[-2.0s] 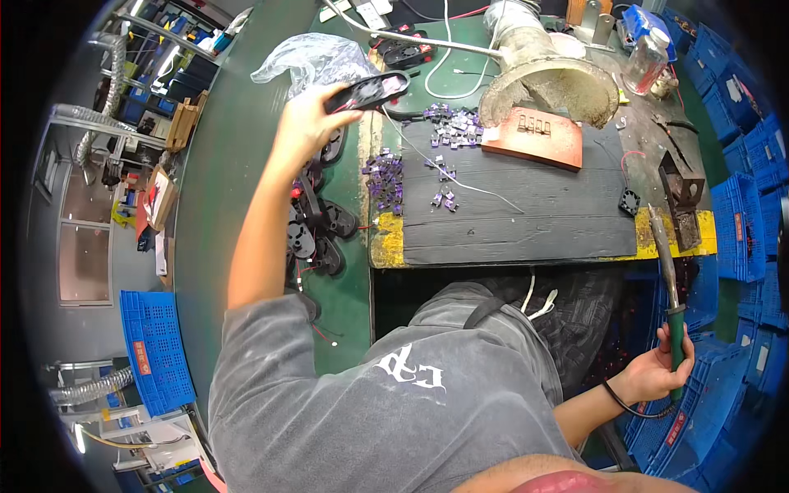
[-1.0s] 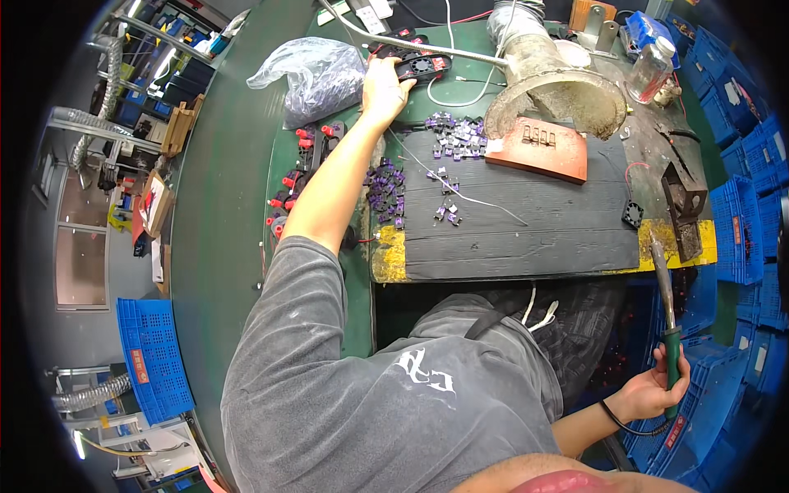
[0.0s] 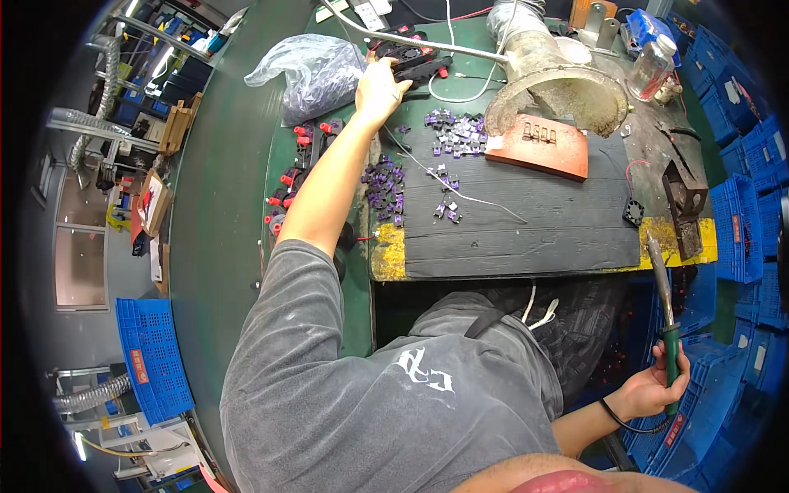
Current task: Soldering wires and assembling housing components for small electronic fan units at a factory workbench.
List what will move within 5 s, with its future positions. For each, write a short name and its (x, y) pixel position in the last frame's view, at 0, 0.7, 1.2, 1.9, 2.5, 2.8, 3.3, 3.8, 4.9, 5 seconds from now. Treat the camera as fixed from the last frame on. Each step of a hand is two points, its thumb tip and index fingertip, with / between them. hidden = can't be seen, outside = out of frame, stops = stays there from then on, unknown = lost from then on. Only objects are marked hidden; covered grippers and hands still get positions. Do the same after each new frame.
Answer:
green-handled soldering iron: (668, 311) (673, 295) (669, 296) (662, 306) (660, 315) (658, 312) (657, 312) (655, 301) (631, 254) (628, 252)
black oval fan housing: (307, 145) (307, 145) (298, 141) (526, 182) (537, 172) (541, 172) stops
thin silver solder wire: (457, 194) (457, 194) (457, 194) (457, 194) (457, 194) (457, 194) (457, 194) hidden (459, 150) (461, 145)
left hand: (409, 82)/(394, 62) (299, 140)/(288, 129) (281, 135)/(289, 141) (511, 169)/(509, 170) (520, 178)/(504, 149) (517, 188)/(525, 144) (513, 183)/(521, 151) (515, 188)/(529, 175) (539, 171)/(531, 168) (541, 171)/(533, 169)
right hand: (684, 378)/(681, 349) (694, 359)/(689, 329) (687, 360)/(685, 334) (680, 376)/(676, 345) (676, 380)/(672, 353) (677, 375)/(672, 348) (677, 375)/(670, 350) (680, 367)/(671, 339) (672, 315)/(656, 288) (670, 311)/(653, 285)

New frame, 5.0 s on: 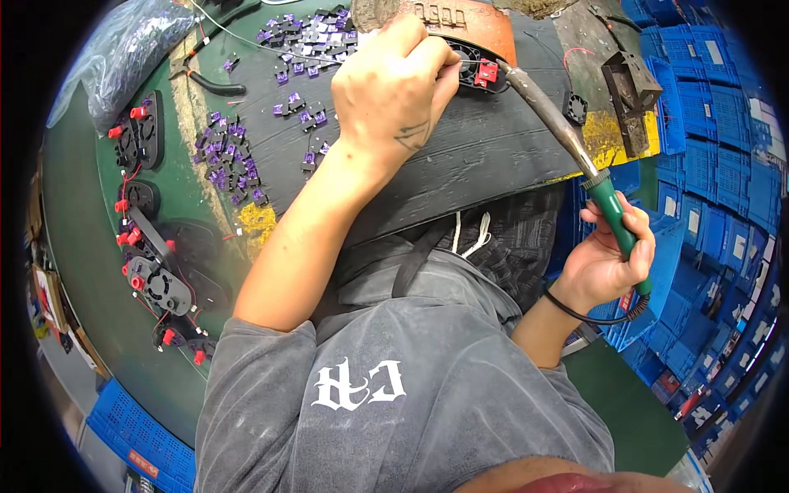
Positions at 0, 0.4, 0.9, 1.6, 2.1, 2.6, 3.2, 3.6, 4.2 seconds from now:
left hand: (454, 68)/(442, 66) (455, 72)/(446, 67) (455, 66)/(453, 58) (457, 66)/(459, 57) (454, 74)/(455, 71) (454, 74)/(455, 71) (453, 75)/(463, 63) (462, 70)/(470, 58) (448, 76)/(448, 74)
right hand: (647, 245)/(623, 210) (642, 241)/(616, 204) (641, 241)/(613, 208) (644, 247)/(617, 212) (650, 259)/(625, 222) (645, 254)/(619, 221) stops

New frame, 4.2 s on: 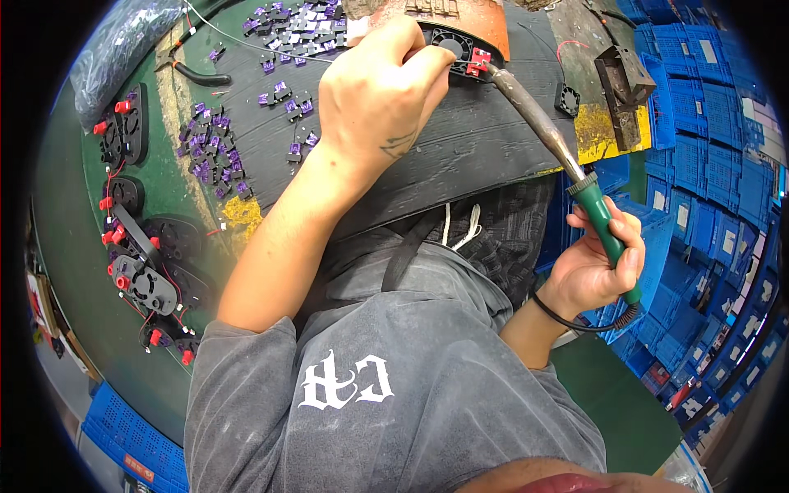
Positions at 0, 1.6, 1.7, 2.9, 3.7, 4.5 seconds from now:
green-handled soldering iron: (573, 171) (568, 169) (568, 169) (570, 173) (569, 167) (607, 205)
thin silver solder wire: (308, 58) (316, 59) (316, 59) (318, 55) (312, 56) (257, 181)
left hand: (439, 64)/(440, 62) (446, 69)/(446, 61) (446, 69)/(446, 62) (437, 68)/(447, 54) (444, 58)/(445, 50) (409, 69)/(429, 20)
right hand: (637, 253)/(610, 218) (635, 249)/(607, 213) (634, 251)/(607, 213) (634, 252)/(607, 219) (637, 247)/(609, 213) (639, 270)/(630, 243)

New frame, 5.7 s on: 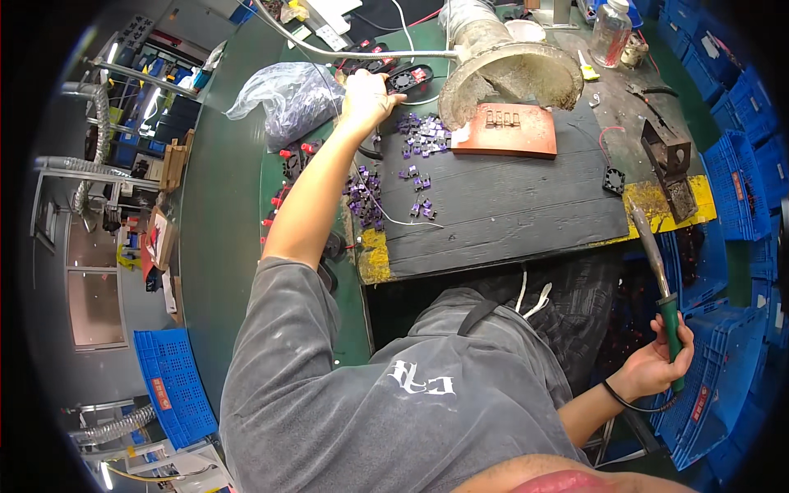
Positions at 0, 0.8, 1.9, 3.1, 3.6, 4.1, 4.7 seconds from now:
green-handled soldering iron: (662, 283) (675, 278) (668, 274) (654, 280) (651, 268) (640, 256) (622, 236)
black oval fan housing: hidden hidden (328, 178) (511, 150) stops
thin silver solder wire: (385, 214) (385, 214) (385, 214) (385, 214) (374, 187) (437, 170) (433, 149)
left hand: (405, 99)/(386, 78) (355, 121)/(342, 107) (299, 175)/(308, 176) (509, 168)/(494, 132) (428, 225)/(430, 208) (453, 170)/(453, 158) (510, 159)/(509, 153)
right hand: (688, 351)/(681, 322) (697, 344)/(690, 313) (693, 335)/(684, 305) (685, 347)/(674, 316) (688, 334)/(674, 305) (682, 323)/(665, 294) (669, 299)/(649, 271)

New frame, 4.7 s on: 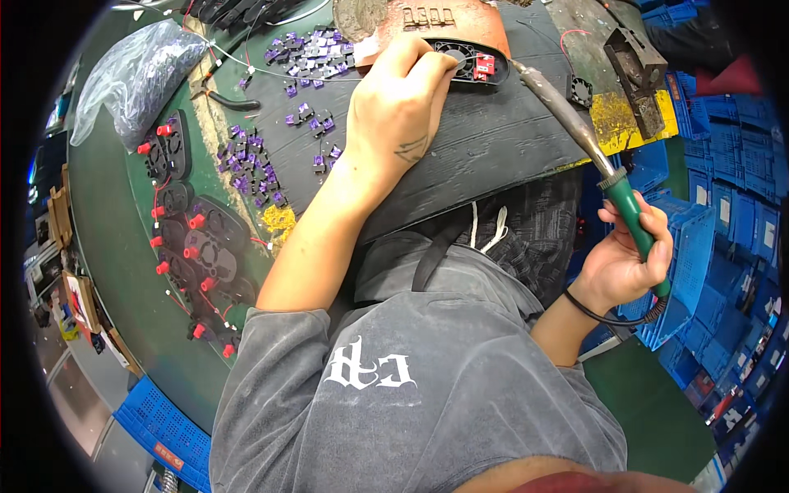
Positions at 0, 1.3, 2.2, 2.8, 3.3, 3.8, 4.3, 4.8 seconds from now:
green-handled soldering iron: (604, 166) (582, 151) (587, 152) (592, 161) (582, 158) stops
right hand: (663, 246)/(640, 211) (650, 225)/(623, 188) (654, 228)/(628, 191) (660, 240)/(633, 203) (651, 233)/(623, 200) stops

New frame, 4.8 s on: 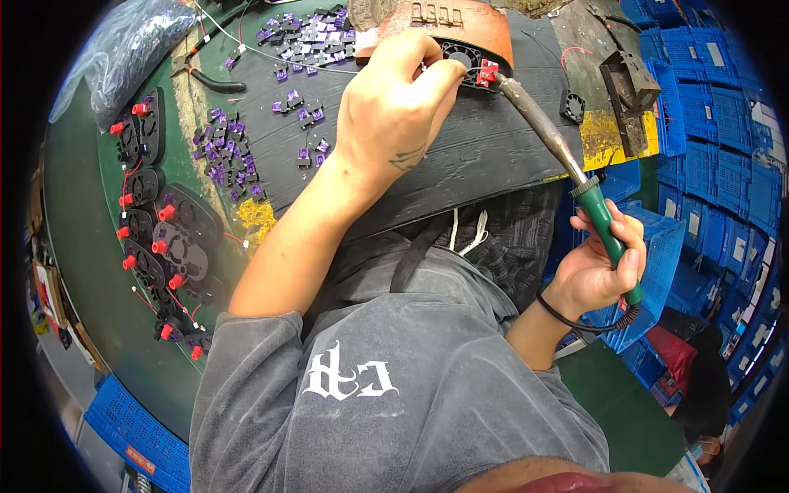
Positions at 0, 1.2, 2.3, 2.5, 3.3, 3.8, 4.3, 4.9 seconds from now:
green-handled soldering iron: (576, 174) (571, 179) (573, 176) (572, 174) (577, 179) (574, 179) (590, 191) (608, 232)
black oval fan housing: (462, 63) (462, 63) (462, 63) (462, 63) (462, 63) (467, 64) (462, 65) (491, 81)
left hand: (451, 82)/(458, 68) (457, 88)/(455, 81) (462, 82)/(470, 72) (461, 83)/(469, 72) (450, 69)/(456, 58) (440, 85)/(453, 41) (430, 89)/(434, 34) (444, 100)/(467, 41)
right hand: (637, 252)/(611, 219) (635, 257)/(607, 223) (638, 253)/(611, 220) (636, 254)/(609, 220) (637, 258)/(611, 223) (635, 255)/(609, 221) (637, 270)/(617, 233) (640, 305)/(632, 278)

